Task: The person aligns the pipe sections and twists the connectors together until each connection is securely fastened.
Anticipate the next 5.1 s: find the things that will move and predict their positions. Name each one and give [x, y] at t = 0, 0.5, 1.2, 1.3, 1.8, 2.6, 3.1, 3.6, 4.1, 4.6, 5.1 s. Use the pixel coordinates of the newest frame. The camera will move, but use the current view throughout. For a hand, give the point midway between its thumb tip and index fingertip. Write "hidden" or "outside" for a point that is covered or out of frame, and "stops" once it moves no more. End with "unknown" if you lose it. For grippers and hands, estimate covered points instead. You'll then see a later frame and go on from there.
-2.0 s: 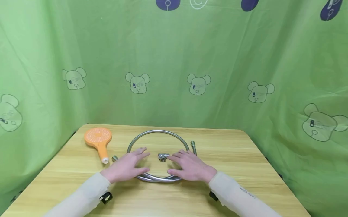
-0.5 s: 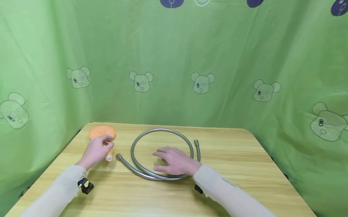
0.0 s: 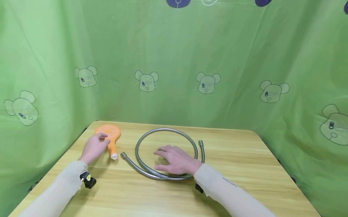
right hand: [164, 159] [160, 158] [155, 158] [155, 158] [152, 158] [143, 163] [139, 164] [136, 164] stops

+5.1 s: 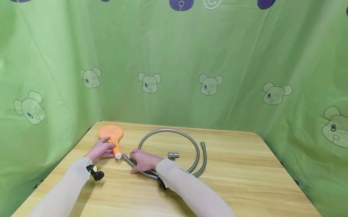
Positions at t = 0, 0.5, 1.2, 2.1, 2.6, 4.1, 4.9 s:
orange shower head: [113, 137] [113, 137] [112, 136] [112, 136] [111, 135] [104, 130] [101, 129]
left hand: [123, 141] [124, 141] [125, 140] [125, 140] [125, 140] [121, 135] [119, 134]
right hand: [138, 165] [140, 165] [141, 163] [141, 158] [139, 158] [136, 155] [134, 151]

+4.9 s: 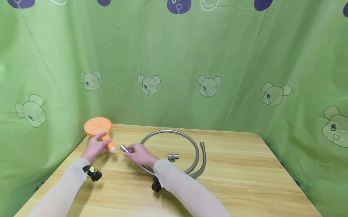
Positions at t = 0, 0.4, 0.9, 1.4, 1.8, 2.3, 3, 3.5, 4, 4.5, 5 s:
orange shower head: [101, 130] [101, 129] [102, 127] [100, 125] [101, 124] [101, 122] [99, 120] stops
left hand: [119, 136] [119, 134] [122, 134] [122, 132] [123, 131] stops

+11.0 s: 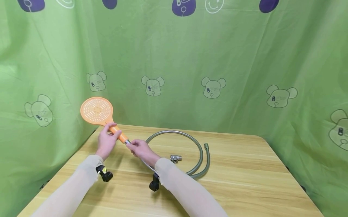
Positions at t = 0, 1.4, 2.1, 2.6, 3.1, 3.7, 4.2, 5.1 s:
orange shower head: [101, 116] [102, 116] [105, 119] [106, 122] [106, 123] [107, 126] [109, 128] [112, 132]
left hand: [129, 127] [129, 126] [128, 129] [128, 131] [129, 131] [129, 133] [129, 135] [131, 139]
right hand: [137, 145] [137, 145] [138, 147] [142, 144] [146, 145] [155, 143] [162, 143] [167, 142]

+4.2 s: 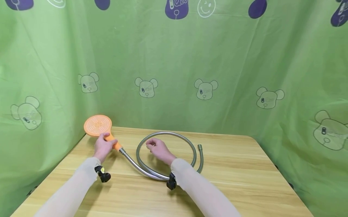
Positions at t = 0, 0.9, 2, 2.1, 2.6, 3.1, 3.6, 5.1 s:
orange shower head: [101, 130] [105, 134] [109, 136] stops
left hand: [122, 137] [125, 141] [126, 143] [126, 143] [126, 143] [133, 138] [142, 138] [157, 142]
right hand: [155, 144] [161, 143] [165, 143] [165, 143] [166, 141] [172, 140] [180, 139] [207, 147]

